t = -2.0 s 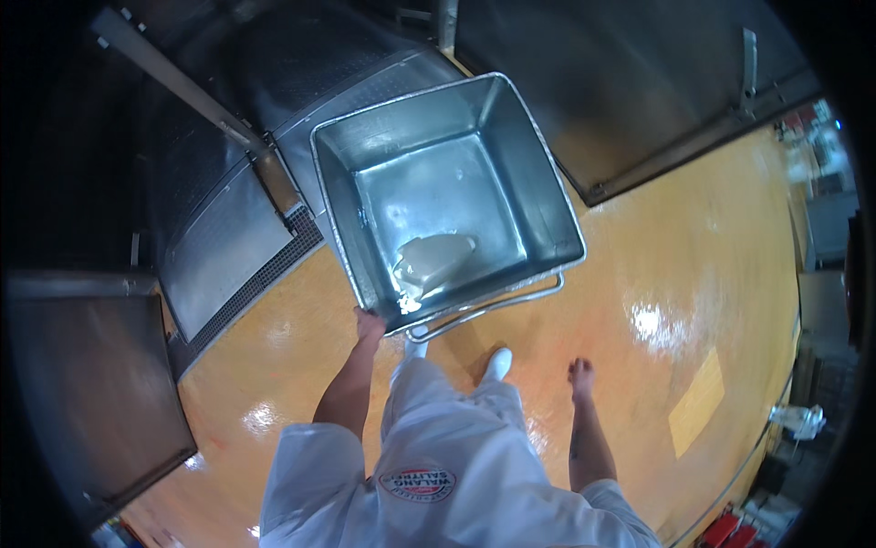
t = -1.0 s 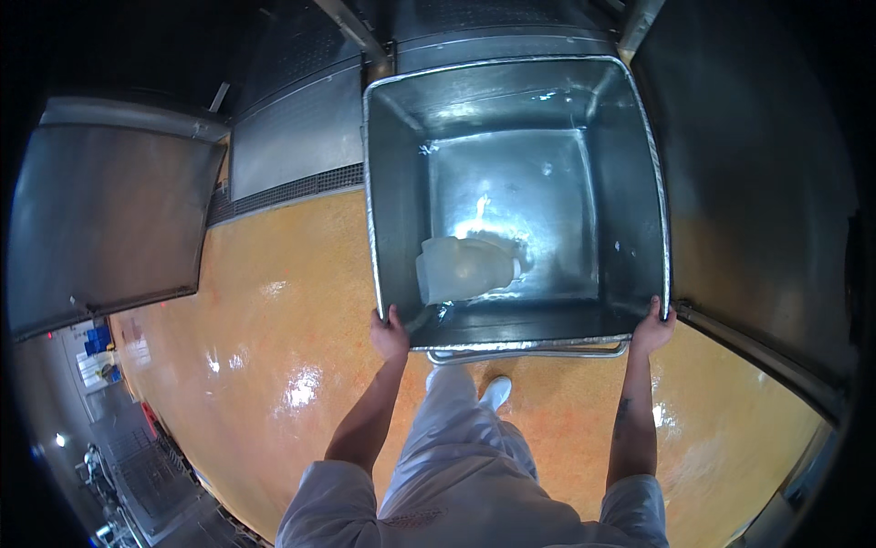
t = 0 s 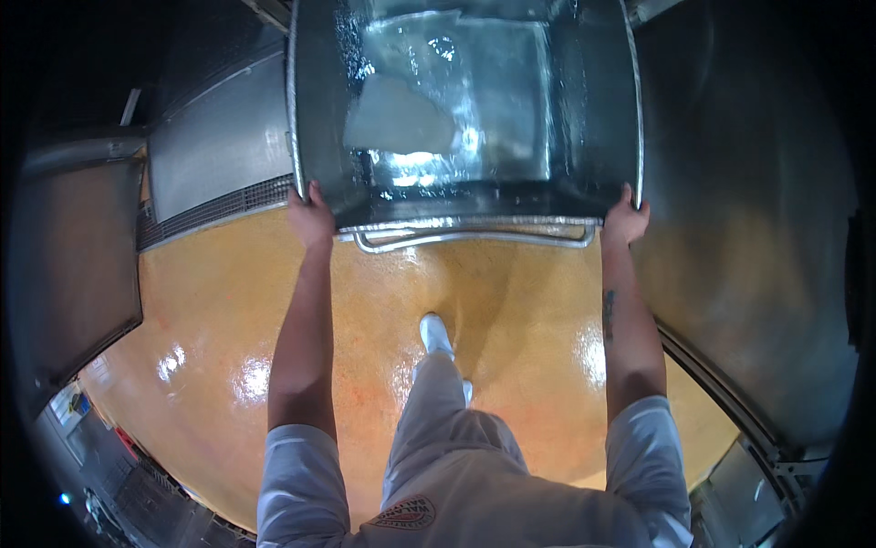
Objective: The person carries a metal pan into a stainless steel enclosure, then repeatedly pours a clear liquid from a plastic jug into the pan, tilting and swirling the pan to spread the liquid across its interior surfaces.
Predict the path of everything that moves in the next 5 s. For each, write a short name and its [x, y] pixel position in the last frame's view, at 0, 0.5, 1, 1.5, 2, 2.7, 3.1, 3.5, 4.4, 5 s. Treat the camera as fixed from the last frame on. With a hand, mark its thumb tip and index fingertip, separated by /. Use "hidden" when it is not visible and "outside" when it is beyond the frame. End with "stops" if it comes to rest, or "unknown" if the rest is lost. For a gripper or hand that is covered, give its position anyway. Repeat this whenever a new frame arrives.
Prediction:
square stainless steel bin cart: [465, 93] [482, 131] [500, 107] [526, 31] outside outside outside outside outside outside
left hand: [314, 181]/[306, 192] [374, 145]/[363, 157] [369, 116]/[360, 125] [385, 43]/[365, 51] [373, 27]/[358, 39] outside outside outside outside outside
right hand: [627, 184]/[639, 198] [598, 159]/[609, 170] [615, 143]/[622, 144] [632, 85]/[638, 88] [625, 60]/[634, 64] outside outside outside outside outside

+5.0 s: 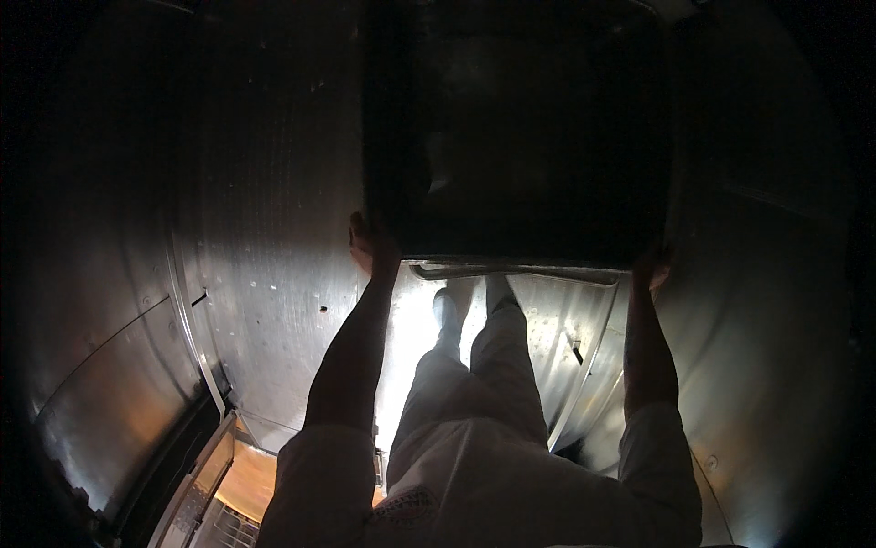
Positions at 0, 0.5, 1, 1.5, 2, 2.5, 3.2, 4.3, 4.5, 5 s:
square stainless steel bin cart: [520, 130] [511, 52] [508, 3] outside stops
cut-off translucent plastic jug: hidden hidden hidden hidden outside [621, 48] [529, 9] [501, 91] [504, 53] hidden
left hand: [378, 212]/[365, 217] [381, 180]/[379, 191] [401, 123]/[397, 134] [416, 110]/[412, 118] [454, 124]/[446, 117] [283, 274]/[283, 275] [284, 161]/[289, 161] [241, 142]/[245, 145] [263, 115]/[268, 120] [278, 71]/[284, 76]
right hand: [657, 239]/[670, 242] [491, 86]/[497, 85] [534, 112]/[531, 106] [548, 116]/[555, 110] outside [614, 47]/[622, 39] [529, 28]/[541, 18] [485, 132]/[493, 133] [501, 65]/[507, 67] outside

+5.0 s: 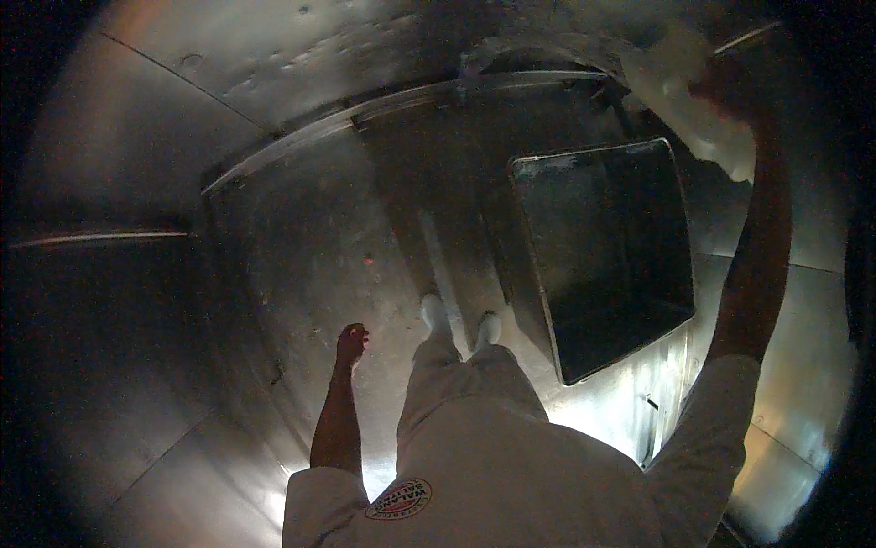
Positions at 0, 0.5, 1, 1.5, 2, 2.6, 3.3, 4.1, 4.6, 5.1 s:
cut-off translucent plastic jug: [693, 104] [594, 319] [547, 304] [672, 194] [563, 327] [587, 220] [560, 98] [545, 244] [631, 250] [336, 171]
left hand: [361, 328]/[366, 328] [357, 339]/[357, 340] [327, 282]/[328, 280] [315, 215]/[318, 205] [348, 118]/[350, 119] [456, 69]/[452, 71] [476, 34]/[470, 39] [473, 31]/[472, 32] [601, 125]/[594, 122] [621, 179]/[612, 176]
right hand: [668, 150]/[675, 140] [587, 338]/[593, 326] [542, 324]/[544, 319] [669, 205]/[677, 206] [561, 319]/[565, 320] [564, 235]/[571, 243] [568, 100]/[560, 106] [535, 237]/[544, 249] [611, 225]/[608, 236] [336, 126]/[322, 142]

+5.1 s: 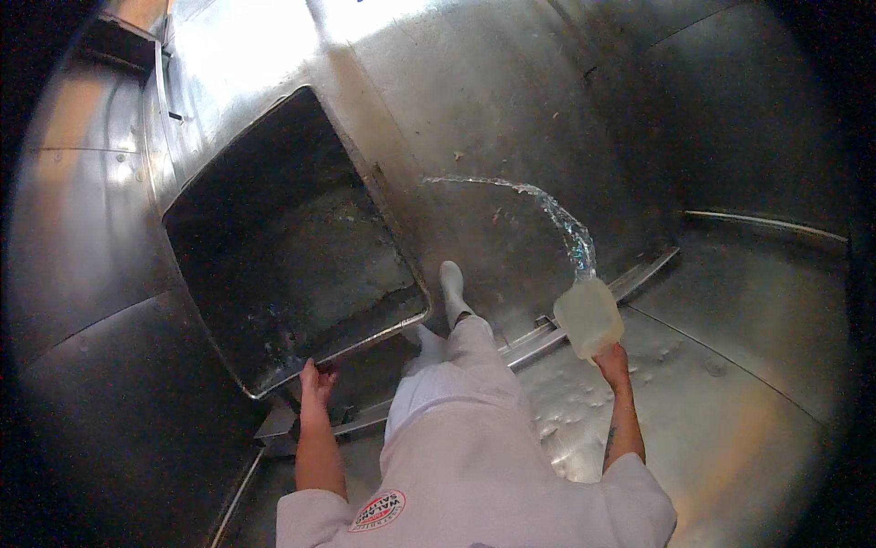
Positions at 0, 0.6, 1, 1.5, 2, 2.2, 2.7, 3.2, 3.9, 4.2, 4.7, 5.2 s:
cut-off translucent plastic jug: [589, 318] [535, 214] [362, 242] [312, 269] [562, 337] [572, 339] [545, 204] [385, 259] [512, 306] [595, 373] [616, 169] [374, 238]
left hand: [310, 357]/[320, 356] [315, 360]/[329, 372] [296, 400]/[302, 405] [282, 414]/[284, 417] [274, 379]/[274, 389] [269, 367]/[267, 375] [280, 331]/[282, 328] [249, 396]/[249, 392] [252, 334]/[251, 339] [244, 356]/[236, 353] [257, 358]/[236, 353] [263, 365]/[236, 363]
right hand: [593, 355]/[601, 341] [546, 222]/[548, 220] [363, 266]/[363, 262] [332, 316]/[338, 292] [547, 369]/[555, 367] [563, 350]/[570, 350] [536, 218]/[547, 217] [371, 277]/[372, 270] [478, 357]/[492, 344] [577, 388]/[585, 385] [614, 166]/[624, 168] [364, 270]/[368, 268]

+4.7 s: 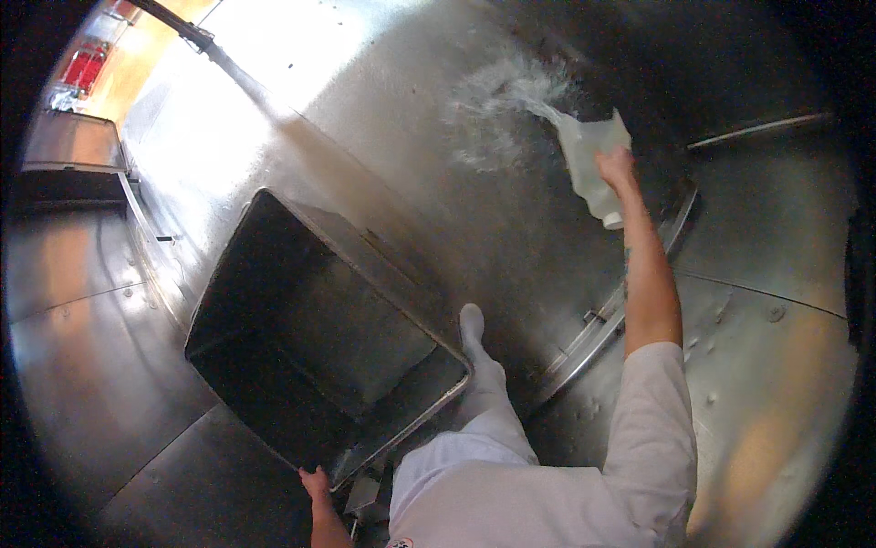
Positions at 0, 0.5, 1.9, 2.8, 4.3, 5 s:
cut-off translucent plastic jug: [598, 164] [385, 332] [562, 277] [413, 342] [522, 180] [386, 361]
left hand: [318, 467]/[297, 467] [326, 472]/[300, 477] [300, 462]/[288, 472] [344, 460]/[308, 465] [302, 465]/[287, 475] [317, 463]/[299, 466]
right hand: [595, 163]/[606, 159] [387, 364]/[391, 362] [565, 280]/[574, 273] [416, 362]/[414, 351] [538, 198]/[541, 196] [384, 368]/[383, 361]

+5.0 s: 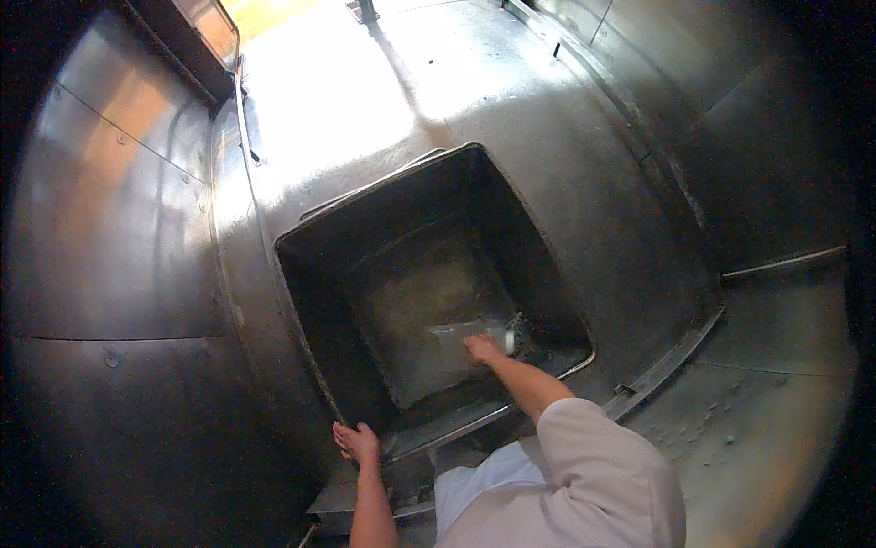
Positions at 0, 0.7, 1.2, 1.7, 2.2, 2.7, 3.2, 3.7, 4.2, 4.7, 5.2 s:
cut-off translucent plastic jug: [468, 342] [646, 366] [665, 326] [497, 294] [469, 333] [593, 311] [651, 387] [550, 178] [493, 323] [464, 305] [675, 391]
left hand: [357, 425]/[332, 423] [348, 416]/[330, 415] [343, 411]/[326, 412] [356, 423]/[327, 428] [366, 412]/[333, 404] [356, 427]/[329, 423] [363, 434]/[329, 440] [362, 428]/[324, 437] [381, 427]/[345, 432] [367, 424]/[341, 423] [349, 431]/[328, 432]
right hand: [464, 348]/[464, 342] [624, 405]/[628, 401] [655, 315]/[667, 304] [526, 303]/[529, 295] [470, 348]/[470, 338] [590, 360]/[594, 352] [649, 396]/[653, 388] [563, 183]/[566, 186] [488, 338]/[489, 333] [494, 346]/[492, 334] [666, 414]/[671, 407]

